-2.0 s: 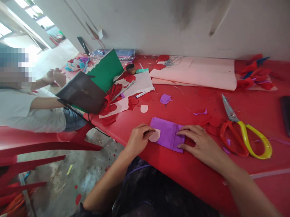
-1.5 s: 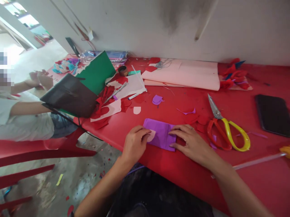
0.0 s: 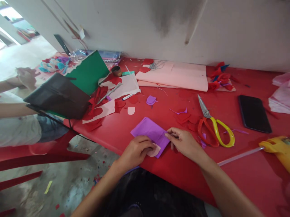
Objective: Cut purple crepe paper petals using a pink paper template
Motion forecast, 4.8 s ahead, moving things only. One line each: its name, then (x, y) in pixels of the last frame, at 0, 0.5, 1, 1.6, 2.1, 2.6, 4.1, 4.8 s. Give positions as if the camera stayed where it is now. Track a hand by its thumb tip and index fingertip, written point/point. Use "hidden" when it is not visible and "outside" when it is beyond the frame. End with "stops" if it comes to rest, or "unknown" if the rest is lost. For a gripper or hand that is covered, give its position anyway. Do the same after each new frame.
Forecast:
folded purple crepe paper: (150, 134) (145, 136) (150, 132) (150, 132) (150, 133) (150, 130) (175, 99) (175, 101)
pink paper petal template: (154, 150) (155, 148) (157, 145) (158, 146) (158, 145) (156, 143) (175, 112) (173, 114)
left hand: (151, 146)/(156, 150) (150, 147)/(155, 150) (153, 142)/(158, 142) (155, 144)/(159, 142) (156, 141)/(158, 140) (150, 140)/(148, 139) (176, 110)/(176, 105) (173, 109)/(175, 106)
right hand: (165, 134)/(166, 138) (163, 155)/(154, 155) (167, 131)/(168, 131) (167, 131)/(167, 130) (167, 131)/(166, 129) (160, 139)/(161, 125) (183, 111)/(185, 111) (181, 113)/(185, 110)

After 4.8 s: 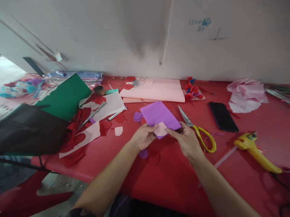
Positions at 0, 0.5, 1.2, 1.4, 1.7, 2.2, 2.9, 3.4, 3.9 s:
folded purple crepe paper: (160, 117) (160, 116) (161, 119) (161, 118) (158, 116) (153, 114) (142, 109) (146, 111) (146, 111)
pink paper petal template: (160, 130) (161, 129) (160, 130) (160, 130) (161, 129) (155, 124) (145, 119) (149, 122) (150, 123)
red and yellow scissors: (194, 128) (194, 128) (194, 128) (194, 128) (194, 128) (194, 130) (187, 150) hidden hidden
left hand: (159, 125)/(161, 121) (161, 129)/(161, 121) (163, 128)/(161, 123) (162, 127)/(160, 120) (164, 126)/(163, 122) (157, 122)/(155, 116) (145, 118)/(143, 111) (149, 120)/(147, 113) (150, 120)/(147, 113)
right hand: (167, 128)/(171, 124) (167, 128)/(170, 123) (167, 129)/(169, 126) (170, 127)/(170, 129) (176, 123)/(173, 129) (199, 141)/(196, 129) (192, 152)/(187, 144) unknown

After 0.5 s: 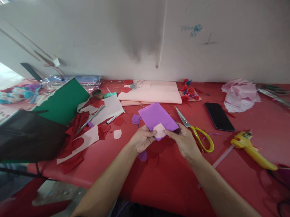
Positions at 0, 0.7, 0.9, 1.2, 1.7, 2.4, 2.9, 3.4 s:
folded purple crepe paper: (158, 118) (159, 120) (159, 119) (156, 118) (151, 116) (140, 111) (144, 113) (144, 114)
pink paper petal template: (159, 131) (158, 132) (158, 131) (159, 130) (153, 125) (143, 121) (147, 124) (148, 125)
red and yellow scissors: (192, 129) (192, 129) (192, 129) (192, 129) (192, 130) (186, 151) hidden hidden
left hand: (159, 131)/(159, 123) (161, 129)/(159, 124) (160, 129)/(158, 122) (162, 128)/(161, 123) (155, 124)/(153, 118) (144, 120)/(141, 114) (147, 122)/(145, 116) (148, 122)/(145, 116)
right hand: (165, 130)/(168, 124) (165, 130)/(167, 128) (168, 129)/(168, 131) (173, 124)/(171, 130) (197, 141)/(193, 130) (190, 153)/(185, 144) unknown

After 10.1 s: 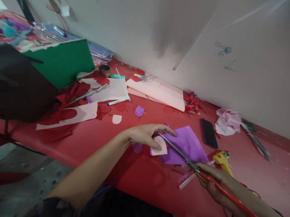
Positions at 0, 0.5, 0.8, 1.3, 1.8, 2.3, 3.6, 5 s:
folded purple crepe paper: (184, 146) (180, 137) (165, 122) stops
pink paper petal template: (159, 146) (157, 141) (155, 133) (162, 129) (172, 130) (173, 126) (164, 114) (157, 116)
red and yellow scissors: (197, 171) (194, 155) (193, 146) (191, 131) (189, 130) (191, 132) (172, 134) (178, 140)
stack of purple crepe petals: hidden (156, 142) (153, 134) (160, 130) (171, 131) (174, 125) (164, 114) (156, 113)
left hand: (162, 151)/(177, 137) (159, 145)/(173, 128) (155, 135)/(162, 119) (162, 131)/(167, 109) (178, 135)/(180, 115) (180, 126)/(179, 126) (170, 111)/(164, 112) (162, 115)/(159, 116)

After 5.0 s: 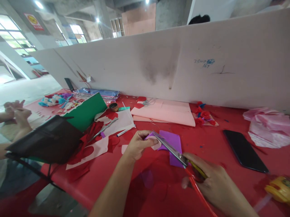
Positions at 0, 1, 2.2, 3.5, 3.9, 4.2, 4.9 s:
pink paper petal template: (155, 143) (172, 156) (157, 139) (152, 142) (152, 143) (154, 148) (155, 150)
red and yellow scissors: (188, 166) (194, 158) (181, 162) (187, 165) (188, 167) (188, 166) (187, 169)
stack of purple crepe petals: (153, 140) (172, 157) (157, 140) (152, 141) (152, 143) (154, 145) (155, 147)
left hand: (159, 141)/(157, 143) (180, 159)/(179, 155) (162, 138)/(161, 138) (158, 145)/(158, 143) (158, 147)/(158, 144) (159, 152)/(160, 149) (161, 154)/(160, 153)
right hand: (193, 175)/(180, 161) (181, 159)/(187, 149) (177, 169)/(177, 153) (195, 177)/(180, 161) (193, 178)/(182, 163) (188, 178)/(181, 161) (196, 180)/(180, 168)

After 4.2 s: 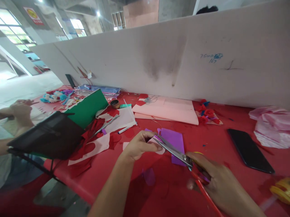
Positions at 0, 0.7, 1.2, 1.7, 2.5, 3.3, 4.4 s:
pink paper petal template: (157, 146) (158, 148) (157, 149) (158, 144) (174, 149) (183, 153) (171, 160)
red and yellow scissors: (191, 165) (190, 168) (191, 169) (196, 158) (206, 153) (215, 159) (215, 159)
stack of purple crepe petals: (157, 143) (158, 146) (157, 146) (158, 143) (174, 149) (183, 153) (184, 152)
left hand: (162, 150)/(162, 147) (164, 152)/(163, 151) (162, 154)/(162, 150) (164, 147)/(163, 145) (173, 147)/(183, 146) (183, 151)/(181, 146) (183, 154)/(181, 152)
right hand: (191, 177)/(184, 159) (199, 180)/(183, 166) (200, 181)/(182, 169) (191, 163)/(189, 155) (196, 154)/(193, 149) (190, 152)/(190, 153) (190, 150)/(189, 152)

